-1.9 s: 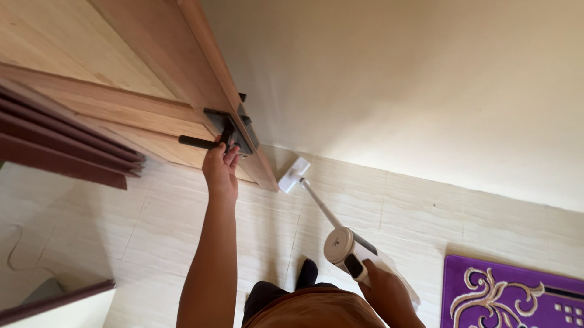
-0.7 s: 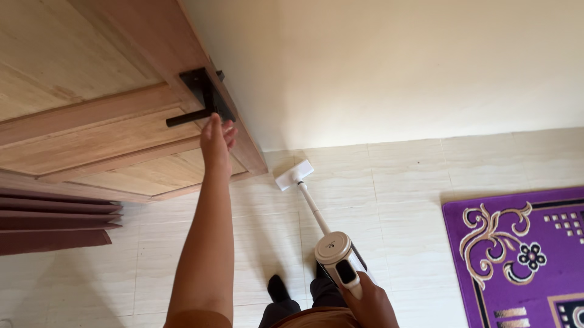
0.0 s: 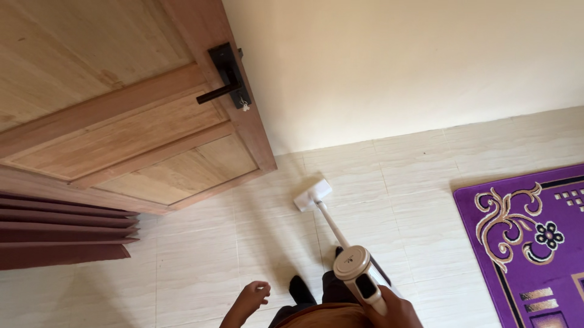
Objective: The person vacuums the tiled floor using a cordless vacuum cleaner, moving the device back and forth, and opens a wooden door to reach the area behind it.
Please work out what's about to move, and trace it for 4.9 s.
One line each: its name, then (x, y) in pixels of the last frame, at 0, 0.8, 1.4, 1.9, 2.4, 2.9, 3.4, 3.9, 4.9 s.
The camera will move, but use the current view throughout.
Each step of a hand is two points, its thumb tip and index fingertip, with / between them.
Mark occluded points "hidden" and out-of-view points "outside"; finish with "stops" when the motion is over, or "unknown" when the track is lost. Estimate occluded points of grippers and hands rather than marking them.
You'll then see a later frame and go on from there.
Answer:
white cordless stick vacuum: (352, 263) (335, 242) (330, 240) (350, 256) (325, 245) (307, 240) (328, 252) (353, 270) (335, 273)
left hand: (270, 285)/(267, 285) (289, 273)/(290, 268) (294, 278)/(297, 273) (317, 285)/(320, 279) (333, 287)/(337, 279) (317, 275)/(321, 273) (338, 289)/(342, 287) (374, 303)/(370, 303) (355, 304)/(350, 304)
right hand: (364, 301)/(372, 289) (337, 276)/(342, 274) (329, 278)/(336, 271) (358, 297)/(364, 286) (328, 290)/(333, 274) (308, 293)/(309, 274) (339, 319)/(340, 285) outside/(433, 317) outside/(397, 324)

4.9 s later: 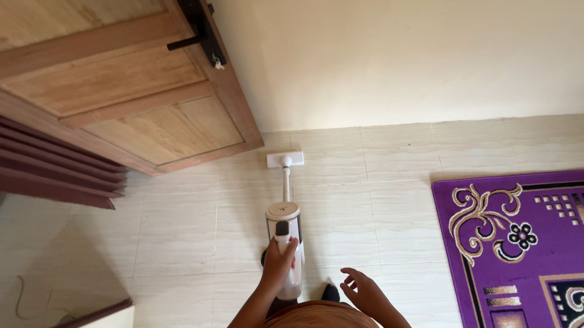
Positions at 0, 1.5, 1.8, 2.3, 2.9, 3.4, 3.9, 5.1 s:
white cordless stick vacuum: (283, 212) (298, 263) (309, 263) (296, 223) (275, 204) (269, 222) (259, 255) (274, 207)
left hand: (297, 240)/(294, 242) (311, 293)/(307, 301) (323, 297)/(318, 302) (310, 253)/(305, 257) (285, 230)/(284, 235) (275, 252)/(271, 259) (261, 294)/(256, 286) (283, 229)/(279, 241)
right hand: (341, 285)/(342, 273) (390, 300)/(390, 289) (383, 304)/(382, 291) (369, 301)/(371, 289) (343, 291)/(347, 278) (344, 283)/(347, 269) (344, 281)/(346, 267) (351, 291)/(354, 279)

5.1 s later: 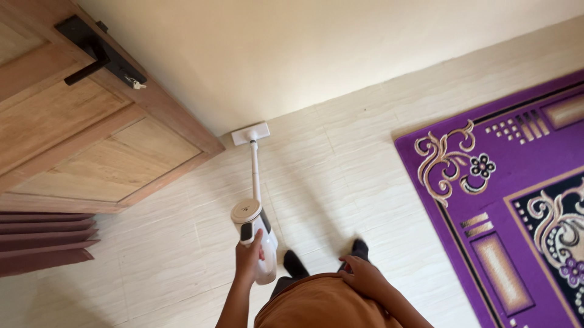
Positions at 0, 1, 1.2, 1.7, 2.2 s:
white cordless stick vacuum: (247, 211) (304, 241) (303, 239) (288, 210) (281, 199)
left hand: (261, 231)/(260, 244) (328, 260)/(329, 277) (329, 258)/(330, 274) (308, 229)/(311, 240) (298, 220)/(297, 231)
right hand: (341, 273)/(341, 259) (396, 220)/(391, 213) (393, 222)/(387, 216) (386, 225)/(382, 217) (373, 241)/(370, 231)

